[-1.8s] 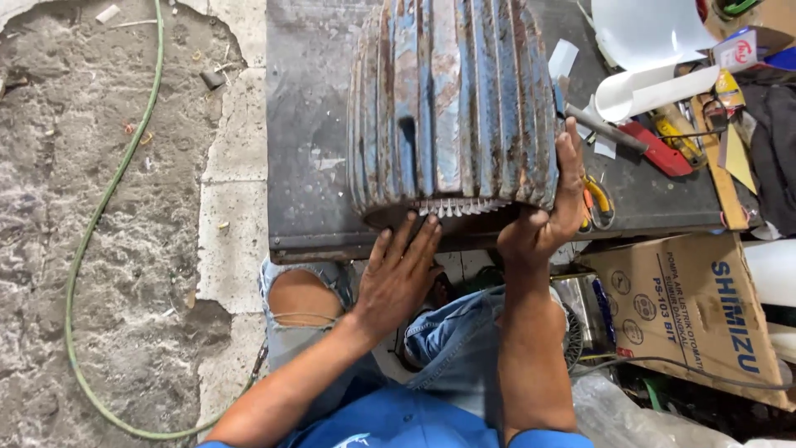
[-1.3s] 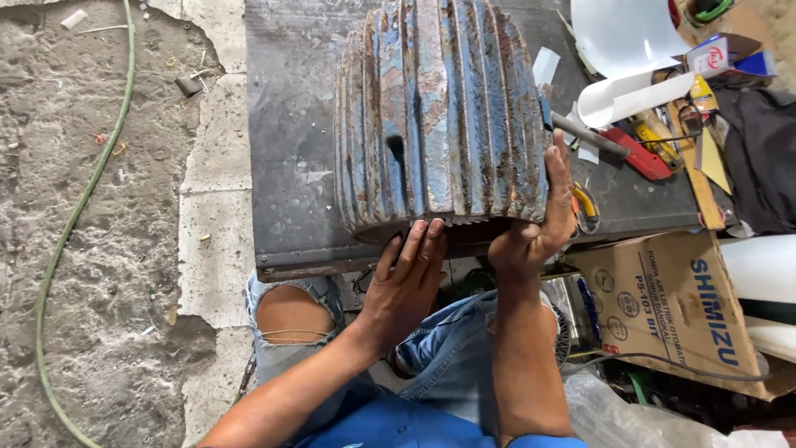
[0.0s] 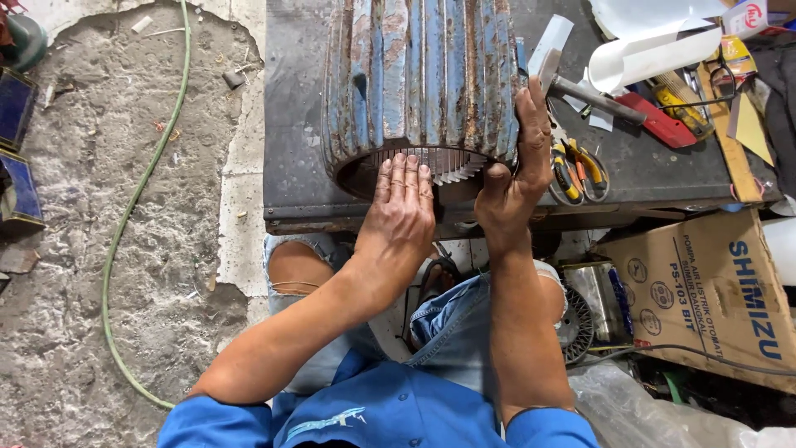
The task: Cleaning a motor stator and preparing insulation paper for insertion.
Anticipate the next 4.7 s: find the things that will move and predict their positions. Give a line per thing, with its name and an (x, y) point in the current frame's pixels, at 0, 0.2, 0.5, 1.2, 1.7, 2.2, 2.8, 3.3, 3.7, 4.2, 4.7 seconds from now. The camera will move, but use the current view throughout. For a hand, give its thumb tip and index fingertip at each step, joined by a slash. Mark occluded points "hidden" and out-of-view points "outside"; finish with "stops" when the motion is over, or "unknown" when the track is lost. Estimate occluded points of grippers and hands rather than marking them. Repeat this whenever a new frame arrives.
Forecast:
rusty blue finned motor stator: (423, 85) (423, 82) (420, 81) (419, 76) (416, 84) (399, 76) (389, 73) (385, 67) (383, 64) (372, 54) (401, 59)
left hand: (440, 242)/(425, 166) (442, 242)/(424, 153) (443, 228)/(422, 145) (443, 242)/(425, 159) (438, 206)/(424, 148) (419, 191)/(421, 153) (425, 219)/(407, 157) (429, 222)/(407, 155) (425, 219)/(407, 159) (369, 213)/(363, 197) (354, 187)/(320, 121)
right hand: (497, 172)/(520, 96) (498, 172)/(522, 96) (498, 171)/(522, 94) (494, 168)/(522, 86) (459, 175)/(524, 118) (440, 157)/(473, 117) (452, 155)/(457, 112) (443, 152)/(447, 111) (443, 150)/(445, 109) (445, 150)/(448, 109) (356, 198)/(384, 156)

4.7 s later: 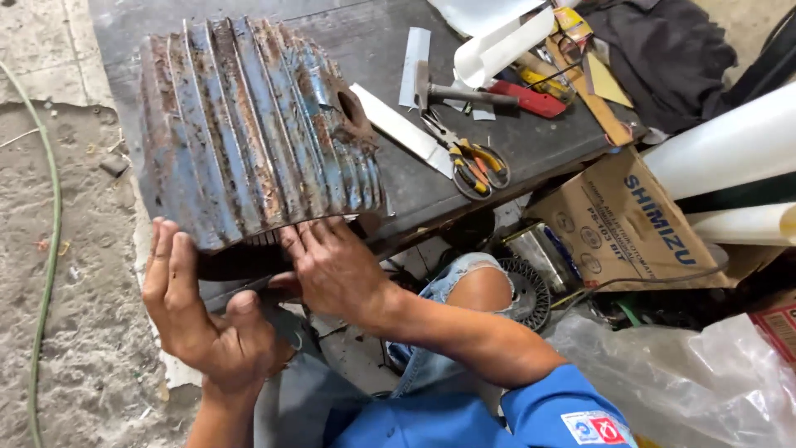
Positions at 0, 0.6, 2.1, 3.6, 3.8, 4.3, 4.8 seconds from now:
rusty blue finned motor stator: (259, 137) (215, 154) (215, 157) (258, 139) (244, 147) (275, 136) (279, 131)
dark-handled screwdriver: hidden hidden hidden hidden hidden (486, 45) (479, 30)
curled roll of white insulation paper: (502, 47) (502, 47) (502, 47) (502, 47) (496, 39) (484, 12) (450, 39)
left hand: (243, 299)/(181, 242) (175, 285)/(166, 236) (195, 286)/(141, 248) (279, 225)/(229, 171) (268, 242)/(219, 188) (363, 247)/(321, 210) (366, 247)/(325, 213)
right hand: (269, 278)/(286, 224) (292, 270)/(323, 292) (350, 204)/(344, 149) (514, 79)/(526, 66) (516, 82)/(515, 74) (502, 60)/(516, 50) (498, 44)/(495, 26)

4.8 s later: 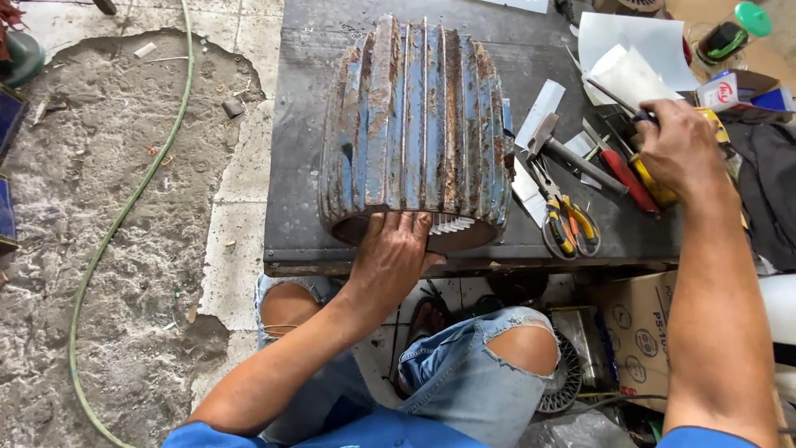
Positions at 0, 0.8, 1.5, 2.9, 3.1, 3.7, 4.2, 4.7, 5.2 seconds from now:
rusty blue finned motor stator: (414, 131) (416, 138) (408, 148) (402, 136) (398, 138) (398, 158) (398, 158) (397, 162) (402, 157)
dark-handled screwdriver: (626, 105) (591, 265) (420, 239) hidden hidden hidden hidden hidden hidden
left hand: (445, 260)/(422, 215) (441, 259)/(423, 216) (358, 218)/(355, 138) (359, 209)/(361, 197) (360, 205)/(361, 197) (345, 215)/(363, 200) (350, 212)/(363, 198) (348, 209)/(360, 198) (353, 206)/(362, 197)
right hand: (641, 123)/(643, 106) (578, 298)/(602, 276) (423, 295)/(423, 247) (402, 240)/(399, 244) (401, 251)/(401, 246) (402, 241)/(407, 253) (400, 238)/(404, 244) stops

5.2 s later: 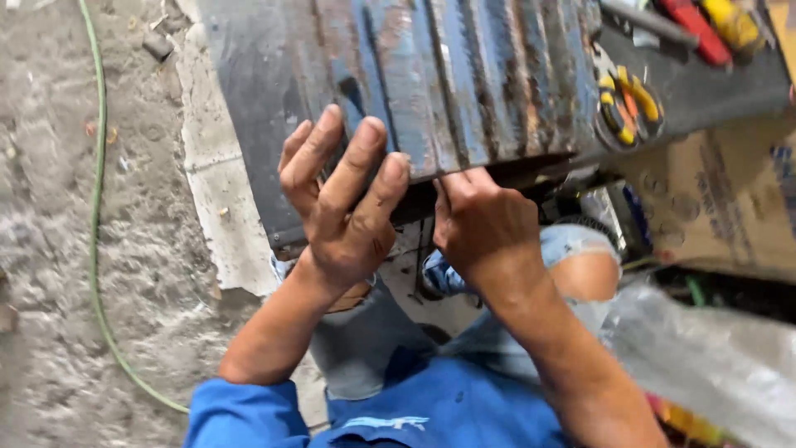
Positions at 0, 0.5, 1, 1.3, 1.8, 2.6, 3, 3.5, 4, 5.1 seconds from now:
rusty blue finned motor stator: (445, 81) (444, 87) (445, 88) (445, 91) (446, 89) (446, 87) (442, 80) (456, 94) (443, 82) (454, 5)
left hand: (384, 174)/(401, 163) (381, 189)/(400, 166) (378, 189)/(398, 162) (378, 191)/(398, 164) (381, 185)/(399, 164) (384, 177)/(399, 162) (380, 191)/(398, 161) (389, 185)/(408, 160) (388, 176)/(400, 161) (386, 192)/(394, 172)
right hand: (436, 185)/(445, 187) (443, 194)/(446, 197) (444, 187)/(449, 199) (446, 186)/(445, 185) (440, 192)/(446, 189) (444, 194)/(446, 197) (440, 187)/(448, 198) (442, 198)/(450, 203) (445, 199)/(448, 190) (631, 209)/(639, 192)

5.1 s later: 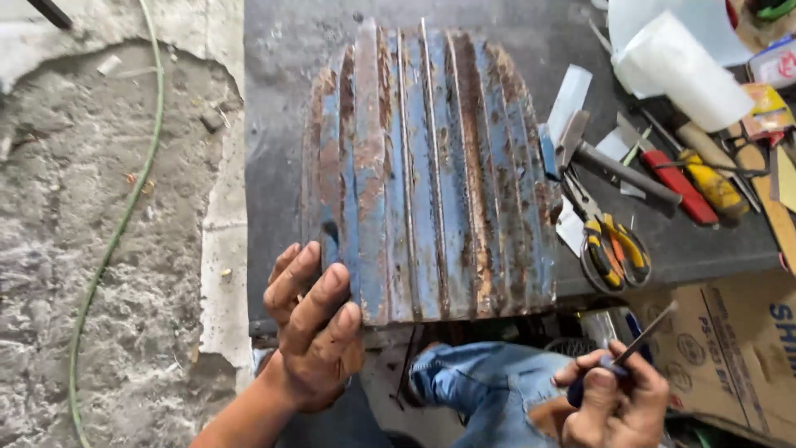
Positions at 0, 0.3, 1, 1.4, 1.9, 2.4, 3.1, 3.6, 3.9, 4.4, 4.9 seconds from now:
rusty blue finned motor stator: (427, 180) (432, 176) (427, 178) (426, 177) (424, 173) (425, 172) (426, 171) (427, 186) (421, 207) (415, 211) (414, 209)
dark-handled screwdriver: (624, 353) (585, 286) (583, 283) (582, 286) (611, 341) (516, 389) (506, 371) (506, 357) (464, 313) hidden hidden
left hand: (352, 319)/(355, 309) (422, 359)/(424, 371) (468, 324)/(457, 328) (473, 329)/(426, 358) (476, 354)/(423, 330) (470, 333)/(423, 353) (478, 324)/(429, 345) (464, 325)/(422, 333) outside/(414, 405) (408, 346)/(469, 240) (395, 346)/(474, 249)
right hand: (604, 366)/(616, 346) (534, 295)/(578, 255) (527, 290)/(563, 259) (522, 289)/(564, 259) (557, 327)/(599, 292) (535, 413)/(539, 366) (521, 421)/(526, 382) (513, 407)/(518, 368) (468, 365)/(468, 324) (436, 339)/(433, 333) (438, 349)/(434, 338)

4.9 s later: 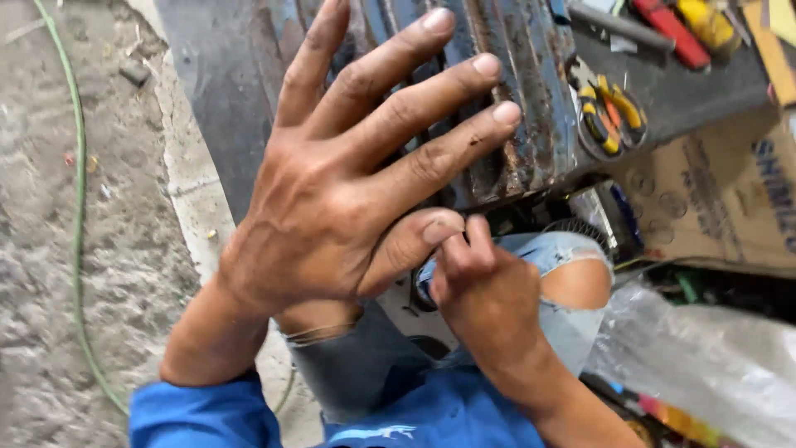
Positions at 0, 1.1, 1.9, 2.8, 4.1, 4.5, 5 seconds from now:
rusty blue finned motor stator: (420, 87) (433, 100) (420, 130) (422, 120) stops
left hand: (451, 238)/(512, 112) (451, 218)/(506, 111) (404, 217)/(332, 234) (401, 214)/(337, 237) stops
right hand: (456, 252)/(450, 242) (441, 247)/(443, 267) (448, 225)/(444, 221) (458, 227)/(445, 219) (436, 205)/(438, 217) (445, 220)/(442, 223) (434, 222)/(433, 232)

